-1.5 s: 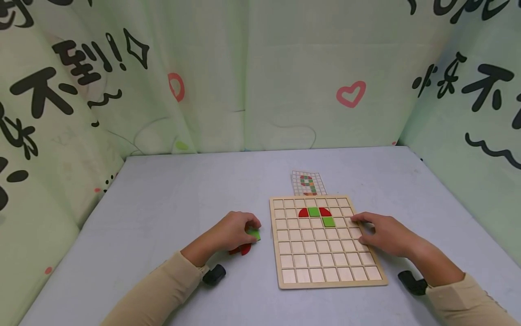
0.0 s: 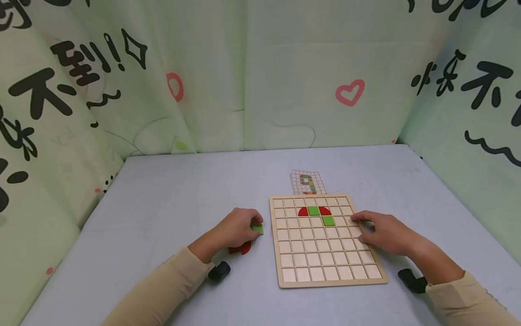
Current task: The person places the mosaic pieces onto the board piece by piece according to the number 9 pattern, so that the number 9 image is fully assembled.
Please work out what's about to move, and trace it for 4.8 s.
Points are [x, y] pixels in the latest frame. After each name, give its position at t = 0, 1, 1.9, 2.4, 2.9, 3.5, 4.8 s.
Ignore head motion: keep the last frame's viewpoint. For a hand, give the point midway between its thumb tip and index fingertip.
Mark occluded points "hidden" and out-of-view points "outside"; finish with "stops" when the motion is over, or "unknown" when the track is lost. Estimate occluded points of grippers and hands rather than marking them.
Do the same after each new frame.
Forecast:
green square tile: [257, 229] [274, 223] [292, 220] [299, 220] [304, 222] stops
left hand: [267, 228] [283, 221] [302, 217] [307, 217] [312, 218] stops

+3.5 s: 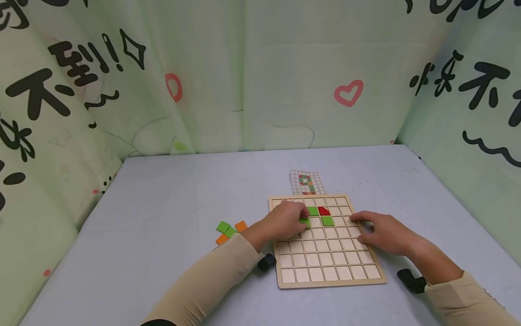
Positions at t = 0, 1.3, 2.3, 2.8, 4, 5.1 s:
left hand: [313, 219] [313, 219] [313, 219] [307, 219] [270, 222] [257, 242]

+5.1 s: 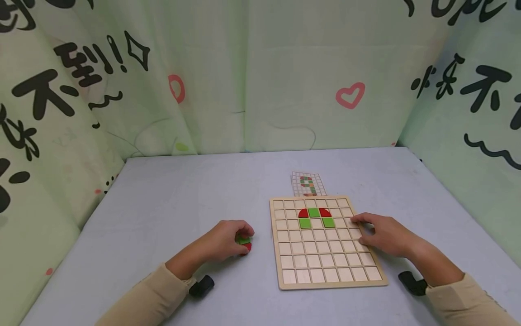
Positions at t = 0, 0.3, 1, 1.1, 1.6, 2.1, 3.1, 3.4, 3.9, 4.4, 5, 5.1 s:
red quarter-circle tile: [247, 247] [247, 247] [252, 245] [252, 246] [255, 246] [260, 246] [261, 242] stops
left hand: [259, 243] [257, 244] [261, 244] [261, 244] [264, 245] [268, 244] [268, 240] [270, 240] [270, 240] [273, 240] [267, 239] [268, 239]

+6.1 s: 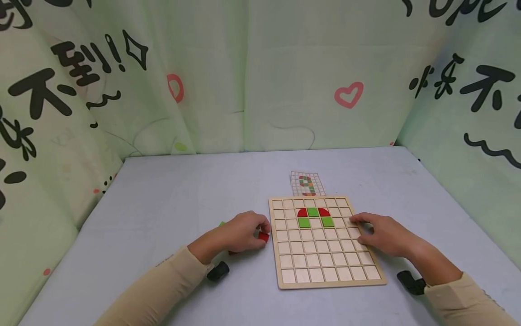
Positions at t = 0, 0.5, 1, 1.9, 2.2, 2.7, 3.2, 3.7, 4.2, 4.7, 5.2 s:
red quarter-circle tile: [263, 237] [273, 234] [287, 233] [301, 232] [304, 231] [306, 231] stops
left hand: [273, 237] [283, 235] [296, 232] [310, 231] [313, 231] stops

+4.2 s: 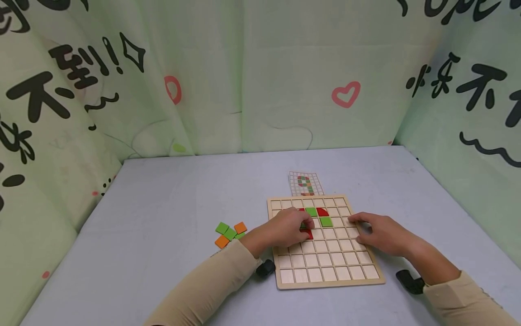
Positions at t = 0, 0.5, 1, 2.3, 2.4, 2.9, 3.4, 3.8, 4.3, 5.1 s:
left hand: [316, 232] [314, 233] [315, 232] [306, 227] [301, 225] [280, 221] [266, 223] [258, 223] stops

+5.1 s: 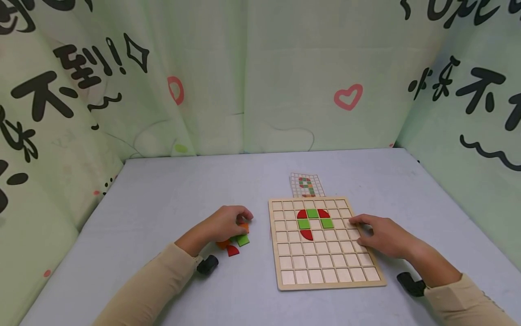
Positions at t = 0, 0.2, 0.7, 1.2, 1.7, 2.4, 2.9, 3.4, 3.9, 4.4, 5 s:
orange square tile: [243, 227] [245, 227] [248, 227] [249, 226] [248, 225] [255, 221] [269, 221] [288, 224] [301, 226] [306, 228] [310, 229]
left hand: [258, 225] [259, 225] [262, 224] [262, 225] [260, 225] [267, 222] [280, 221] [299, 223] [311, 225] [315, 227] [319, 228]

